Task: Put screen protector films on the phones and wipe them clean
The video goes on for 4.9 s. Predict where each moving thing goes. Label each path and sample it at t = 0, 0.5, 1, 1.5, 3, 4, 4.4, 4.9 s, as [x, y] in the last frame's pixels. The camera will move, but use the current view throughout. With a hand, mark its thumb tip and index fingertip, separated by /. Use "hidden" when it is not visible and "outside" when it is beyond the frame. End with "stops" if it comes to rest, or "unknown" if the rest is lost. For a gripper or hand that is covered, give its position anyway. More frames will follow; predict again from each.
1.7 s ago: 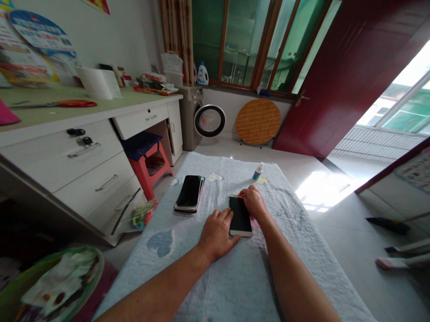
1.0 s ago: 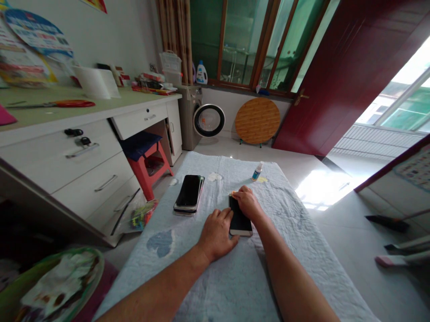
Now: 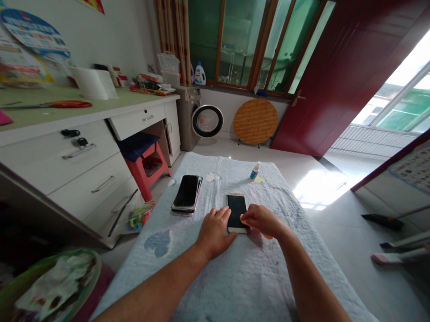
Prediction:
small orange wiping cloth: [243, 217] [242, 200] [242, 200] [236, 201] [231, 192] [230, 192] [239, 192] [236, 193]
right hand: [245, 220]/[244, 226] [242, 201]/[239, 205] [243, 201]/[240, 202] [236, 204]/[233, 208] [233, 193]/[230, 198] [231, 194]/[227, 197] [239, 193]/[236, 194] [237, 194]/[233, 195]

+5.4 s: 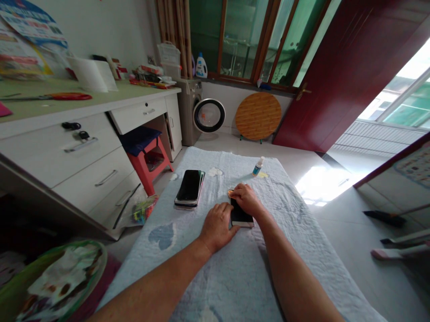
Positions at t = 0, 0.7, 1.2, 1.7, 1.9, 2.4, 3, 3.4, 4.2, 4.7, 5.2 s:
small orange wiping cloth: [230, 192] [234, 189] [233, 207] [242, 199] [241, 199] [234, 222] [244, 222] [234, 219] [248, 194] [238, 221] [246, 191]
left hand: [239, 225]/[235, 211] [239, 226]/[236, 212] [237, 225]/[231, 200] [239, 226]/[235, 208] stops
right hand: [232, 194]/[229, 197] [237, 190]/[233, 192] [235, 212]/[235, 219] [242, 200]/[240, 205] [241, 201]/[238, 205] [236, 224]/[237, 230] [246, 222]/[247, 232] [236, 223]/[237, 231] [247, 196]/[245, 199] [240, 223]/[239, 230] [247, 192]/[243, 194]

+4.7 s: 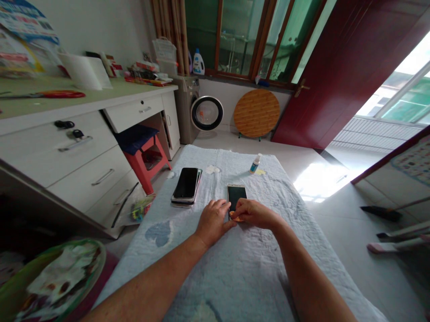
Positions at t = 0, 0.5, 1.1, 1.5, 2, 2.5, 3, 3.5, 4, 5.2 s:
small orange wiping cloth: [235, 217] [244, 188] [228, 206] [239, 188] [238, 188] [242, 186] [233, 184] [240, 184] [234, 183] [226, 189]
right hand: [236, 220]/[236, 227] [244, 189]/[241, 191] [232, 209]/[226, 213] [239, 191]/[236, 192] [238, 191]/[235, 194] [242, 188]/[239, 191] [233, 185]/[231, 191] [240, 185]/[237, 190] [235, 185]/[233, 190] [228, 189]/[224, 192]

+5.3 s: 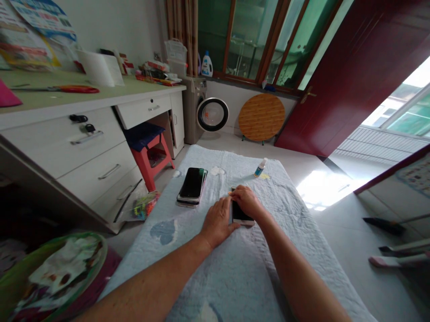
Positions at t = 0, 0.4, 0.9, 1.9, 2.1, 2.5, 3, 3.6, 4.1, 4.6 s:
small orange wiping cloth: [230, 195] [234, 217] [236, 220] [239, 220] [235, 219] [246, 218] [246, 197] [236, 211] [238, 189] [238, 196]
left hand: [239, 223]/[234, 198] [238, 223]/[237, 208] stops
right hand: [233, 196]/[230, 200] [237, 221]/[235, 229] [238, 221]/[232, 226] [242, 220]/[237, 225] [239, 221]/[233, 224] [247, 218]/[244, 225] [247, 198]/[244, 202] [237, 214]/[234, 219] [240, 189]/[236, 190] [238, 198]/[235, 201]

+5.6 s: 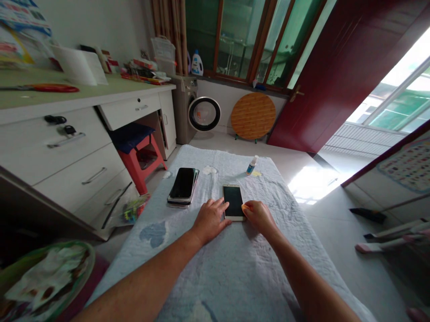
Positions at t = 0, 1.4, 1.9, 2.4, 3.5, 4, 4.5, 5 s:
small orange wiping cloth: [243, 207] [225, 184] [232, 184] [240, 189] [244, 217] [244, 190] [233, 183] [222, 189]
right hand: [245, 208]/[242, 211] [227, 184]/[224, 185] [234, 184]/[230, 186] [242, 190]/[240, 190] [247, 219]/[244, 215] [246, 193]/[243, 186] [234, 183]/[232, 185] [223, 188]/[221, 192]

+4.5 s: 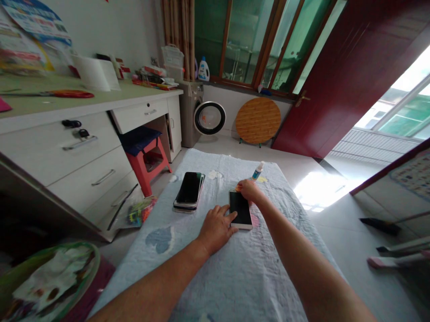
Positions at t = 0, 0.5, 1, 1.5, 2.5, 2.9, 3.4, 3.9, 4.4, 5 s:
small orange wiping cloth: [239, 189] [228, 194] hidden hidden [231, 187] [227, 197] [228, 199] [228, 200] [230, 188] [248, 192]
left hand: [237, 229]/[238, 213] [238, 229]/[237, 214] [238, 229]/[236, 219] [233, 225]/[230, 197] [237, 229]/[238, 217] [237, 228]/[237, 217] [238, 227]/[231, 216] [236, 228]/[239, 215] stops
right hand: [240, 189]/[238, 191] [229, 194]/[227, 197] [228, 211]/[229, 215] [231, 226]/[229, 229] [234, 186]/[230, 187] [230, 196]/[227, 200] [233, 218]/[231, 222] [231, 199]/[227, 204] [233, 187]/[231, 190] [248, 191]/[249, 198]

